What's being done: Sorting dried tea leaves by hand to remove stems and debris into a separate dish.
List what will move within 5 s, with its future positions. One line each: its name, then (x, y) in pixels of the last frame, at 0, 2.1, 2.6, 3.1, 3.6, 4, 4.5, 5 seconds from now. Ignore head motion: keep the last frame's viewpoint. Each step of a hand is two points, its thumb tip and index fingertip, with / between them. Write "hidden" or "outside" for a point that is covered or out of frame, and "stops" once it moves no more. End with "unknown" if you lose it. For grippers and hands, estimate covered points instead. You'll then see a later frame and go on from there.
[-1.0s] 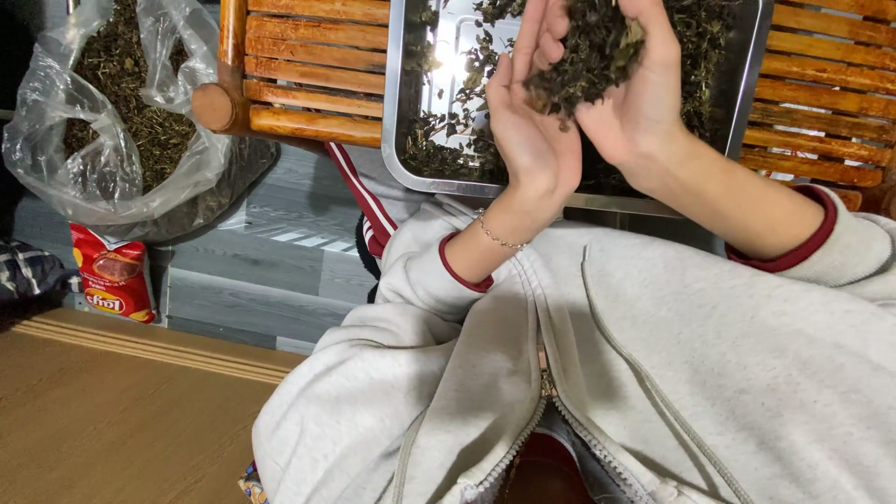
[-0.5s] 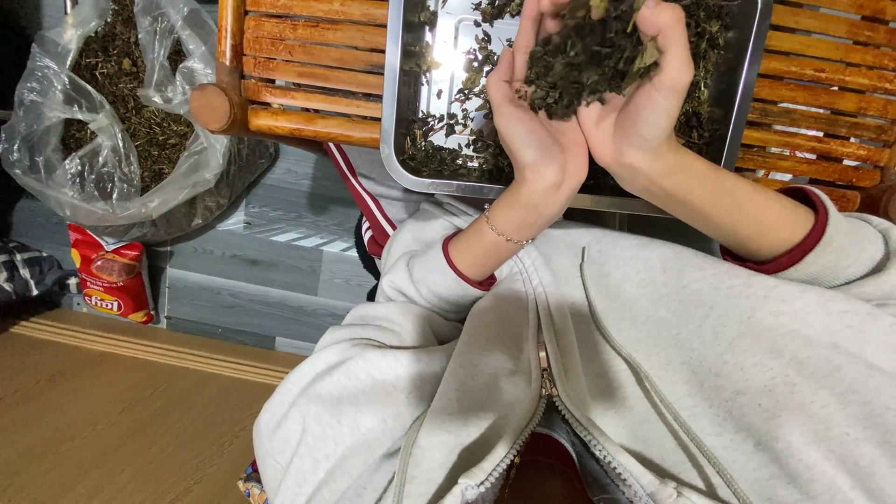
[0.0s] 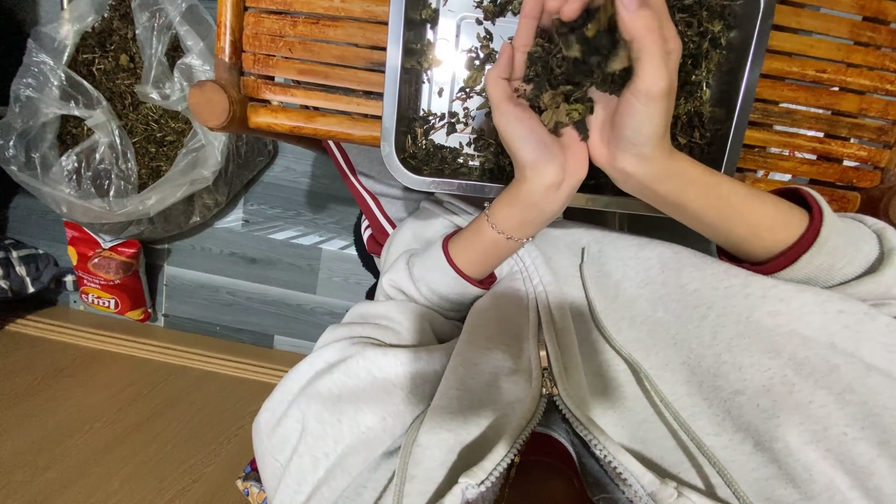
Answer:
handful of dried tea leaves: (571, 70) (525, 66) (514, 73) (515, 66) (517, 50) (515, 46) (569, 23) (592, 18)
left hand: (504, 48)/outside (501, 26)/outside (491, 24)/outside (488, 15)/outside (488, 10)/outside (488, 1)/outside (531, 2)/outside outside
right hand: (620, 2)/(590, 15) outside/(661, 10) (535, 91)/(542, 38) (555, 80)/(555, 55) (573, 70)/(574, 65) (633, 42)/(628, 35) (686, 48)/(678, 44) (693, 96)/(698, 110)

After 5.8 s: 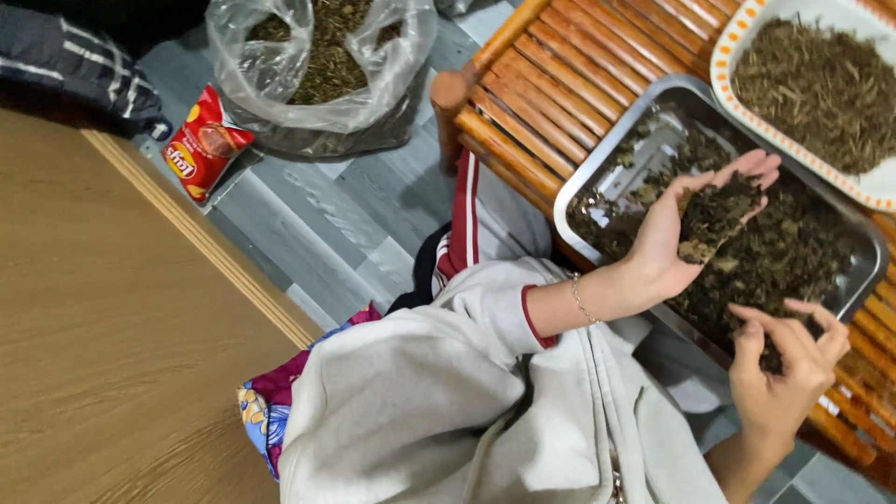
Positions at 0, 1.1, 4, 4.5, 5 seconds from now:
handful of dried tea leaves: (717, 217) (716, 213) (637, 213) (647, 219) (634, 220)
left hand: (715, 171)/(766, 154) (732, 175)/(771, 153) (657, 179)/(685, 165) (672, 186)/(695, 174) (661, 187)/(687, 173)
right hand: (757, 313)/(733, 309) (807, 334)/(788, 324) unknown

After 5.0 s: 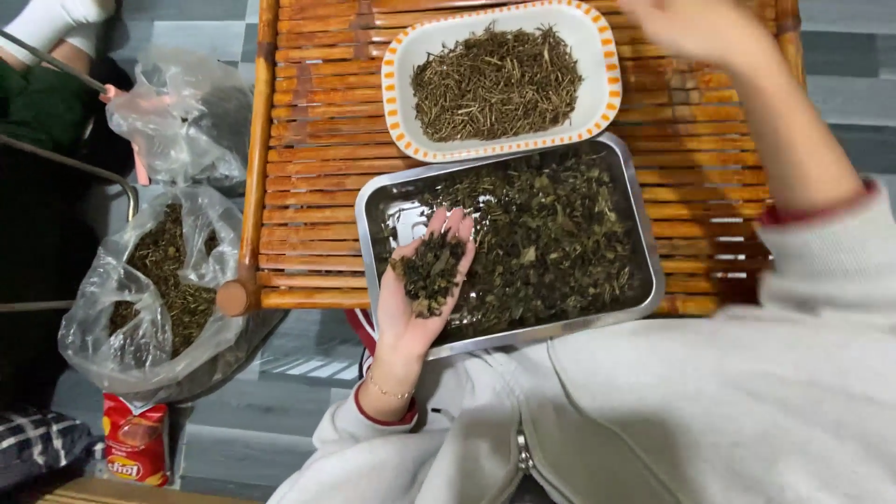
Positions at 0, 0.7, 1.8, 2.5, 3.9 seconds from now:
handful of dried tea leaves: (430, 272) (489, 265) (470, 181) (458, 186) (466, 186)
left hand: (422, 239)/(441, 207) (476, 234)/(511, 204) (476, 143)/(499, 149) (466, 150)/(494, 150) (465, 153)/(515, 151)

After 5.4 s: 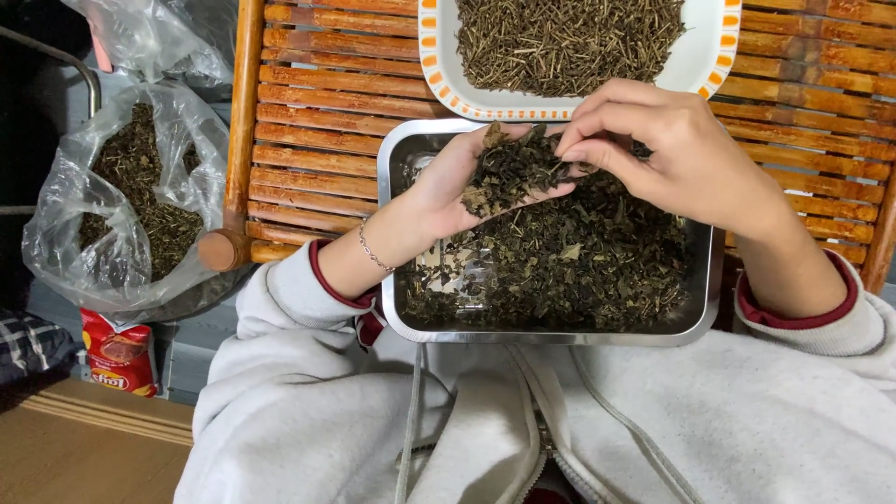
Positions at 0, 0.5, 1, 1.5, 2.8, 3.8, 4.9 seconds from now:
handful of dried tea leaves: (515, 169) (522, 170) (508, 191) (527, 188) (518, 147) (518, 153) (516, 159)
left hand: (527, 131)/(563, 126) (527, 135)/(579, 130) (536, 149)/(557, 168) (535, 152)/(584, 168) (518, 97)/(575, 106) (508, 91)/(565, 106) (508, 90)/(568, 113)
right hand: (571, 151)/(563, 152) (599, 90)/(608, 36) (551, 219)/(535, 190) (582, 141)/(577, 99) (576, 134)/(578, 120) (570, 161)/(568, 141) (556, 155)/(559, 139)

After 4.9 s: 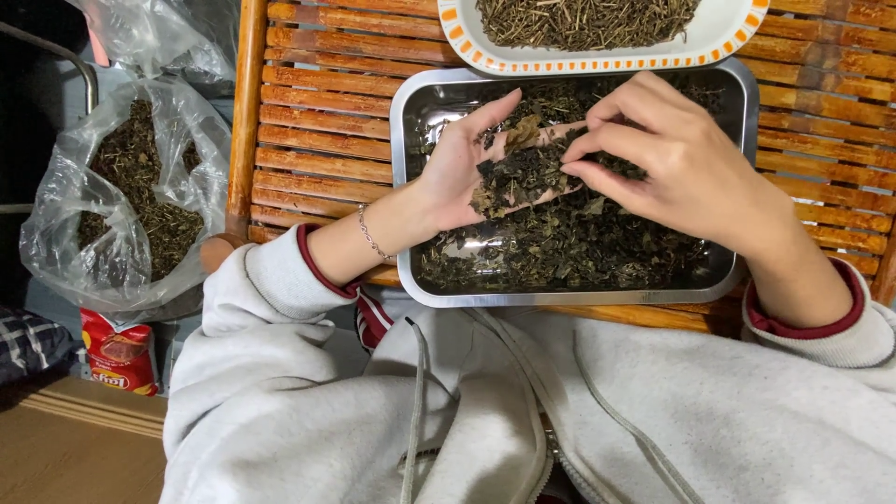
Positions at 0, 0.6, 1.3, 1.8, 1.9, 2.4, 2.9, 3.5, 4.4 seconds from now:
handful of dried tea leaves: (525, 168) (530, 166) (519, 160) (533, 168) (538, 168) (533, 194) (530, 186) (525, 183) (525, 177)
left hand: (519, 97)/(580, 121) (514, 97)/(570, 114) (524, 91)/(567, 130) (527, 101)/(594, 132) (530, 102)/(600, 130) (542, 115)/(590, 163) (535, 107)/(590, 164) (536, 103)/(579, 164) (531, 98)/(597, 135)
right hand: (568, 167)/(571, 150) (581, 129)/(587, 120) (516, 196)/(528, 179) (588, 124)/(589, 122) (623, 70)/(622, 68) (554, 146)/(550, 132) (563, 151)/(567, 135) (557, 165)/(538, 153) (565, 184)/(561, 156)

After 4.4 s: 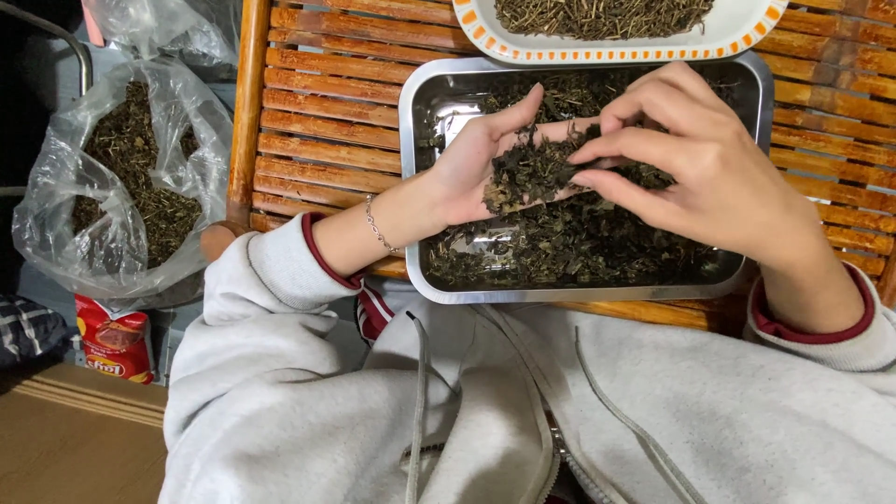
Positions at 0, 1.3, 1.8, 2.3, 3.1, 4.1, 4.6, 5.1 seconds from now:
left hand: (544, 89)/(610, 129) (549, 95)/(622, 134) (542, 89)/(608, 125) (563, 114)/(597, 149) (576, 133)/(605, 145) (576, 153)/(582, 156) (575, 131)/(605, 135) (573, 134)/(598, 142)
right hand: (577, 179)/(574, 150) (658, 34)/(664, 21) (585, 152)/(584, 138) (595, 115)/(604, 107) (592, 125)/(613, 120) (587, 122)/(607, 125) (599, 126)/(603, 118) (591, 117)/(610, 107)

